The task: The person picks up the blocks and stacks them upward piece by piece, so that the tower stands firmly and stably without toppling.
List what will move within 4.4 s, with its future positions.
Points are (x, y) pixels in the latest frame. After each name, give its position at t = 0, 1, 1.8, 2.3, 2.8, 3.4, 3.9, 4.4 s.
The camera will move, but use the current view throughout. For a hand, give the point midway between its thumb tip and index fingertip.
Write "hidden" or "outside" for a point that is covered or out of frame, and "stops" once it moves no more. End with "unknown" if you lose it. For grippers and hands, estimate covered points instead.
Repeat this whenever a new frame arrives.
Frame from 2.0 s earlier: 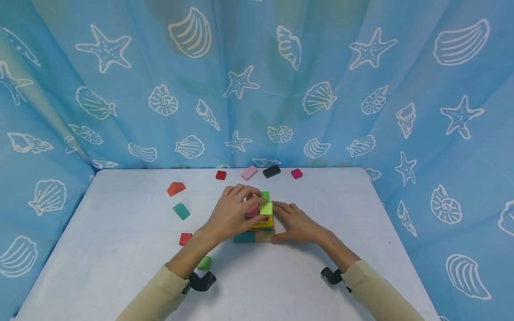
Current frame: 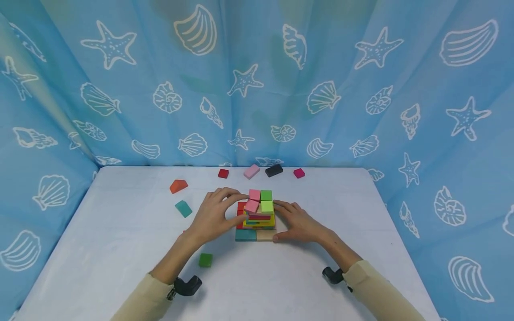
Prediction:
left hand: (252, 206) (261, 199) (264, 201) (264, 201) (266, 201) (272, 200) (272, 200) (258, 198)

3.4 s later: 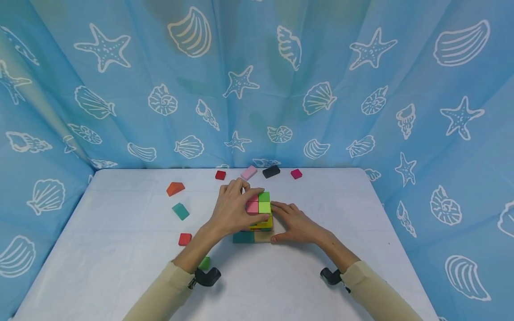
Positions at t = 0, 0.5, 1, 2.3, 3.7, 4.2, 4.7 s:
red square block: (185, 239) (185, 239) hidden (193, 231) (252, 194) stops
left hand: (269, 201) (269, 201) (255, 200) (203, 229) (259, 193) (260, 194) (238, 175)

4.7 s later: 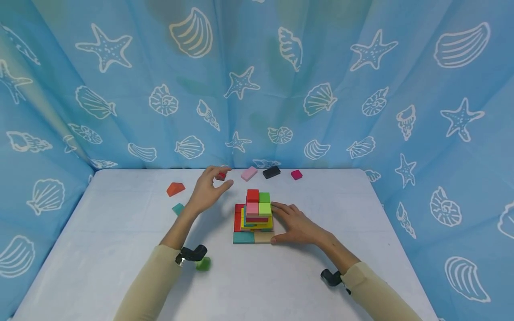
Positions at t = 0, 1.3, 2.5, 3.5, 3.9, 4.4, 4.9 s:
dark red square block: (221, 176) (235, 166) (266, 194) stops
left hand: (238, 175) (242, 169) (271, 194) (270, 195) (269, 193) (231, 213) (220, 252)

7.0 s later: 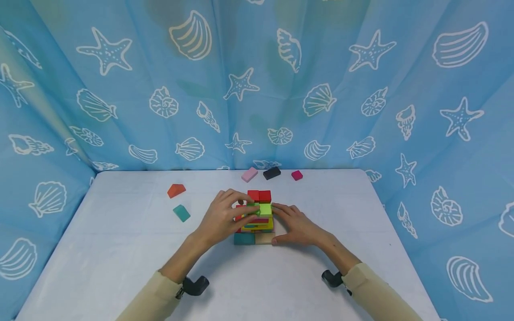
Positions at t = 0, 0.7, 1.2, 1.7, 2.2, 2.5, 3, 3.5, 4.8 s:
magenta square block: (297, 176) (297, 176) (297, 176) (297, 176) (297, 176) (297, 176) (297, 176) (296, 177) (268, 210)
left hand: (261, 212) (261, 211) (256, 203) (245, 216) (245, 221) stops
right hand: (274, 223) (274, 223) (274, 222) (274, 222) (274, 223) (274, 222) (289, 189) (299, 176) (273, 210)

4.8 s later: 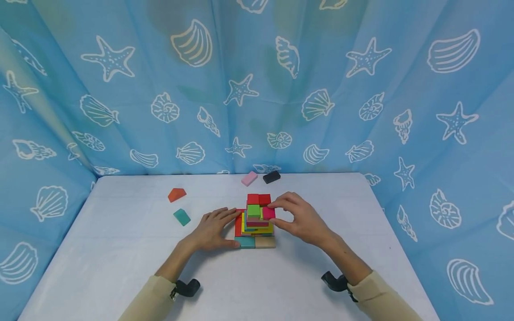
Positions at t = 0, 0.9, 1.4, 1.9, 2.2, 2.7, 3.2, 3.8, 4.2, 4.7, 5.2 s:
black rectangular block: (271, 177) (271, 177) (271, 177) (272, 177) (270, 181) (268, 177) (261, 194) (259, 197) stops
right hand: (273, 213) (270, 212) (281, 184) (279, 175) (277, 180) (275, 180) (269, 195) (267, 197) (266, 184) (258, 175) (258, 177)

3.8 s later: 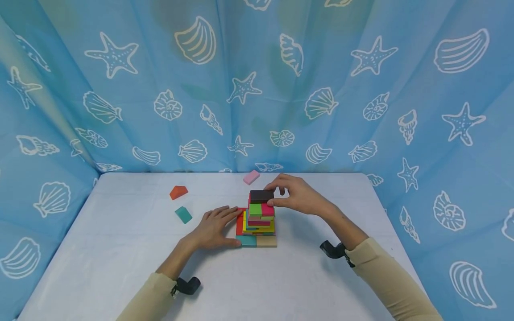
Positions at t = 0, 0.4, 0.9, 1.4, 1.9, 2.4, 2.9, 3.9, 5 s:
light pink rectangular block: (251, 177) (251, 177) (251, 177) (253, 177) (263, 164) (267, 199) (266, 209) (261, 207) (262, 206)
right hand: (269, 196) (269, 183) (260, 174) (260, 176) (272, 168) (278, 198) (276, 209) (273, 209) (274, 222)

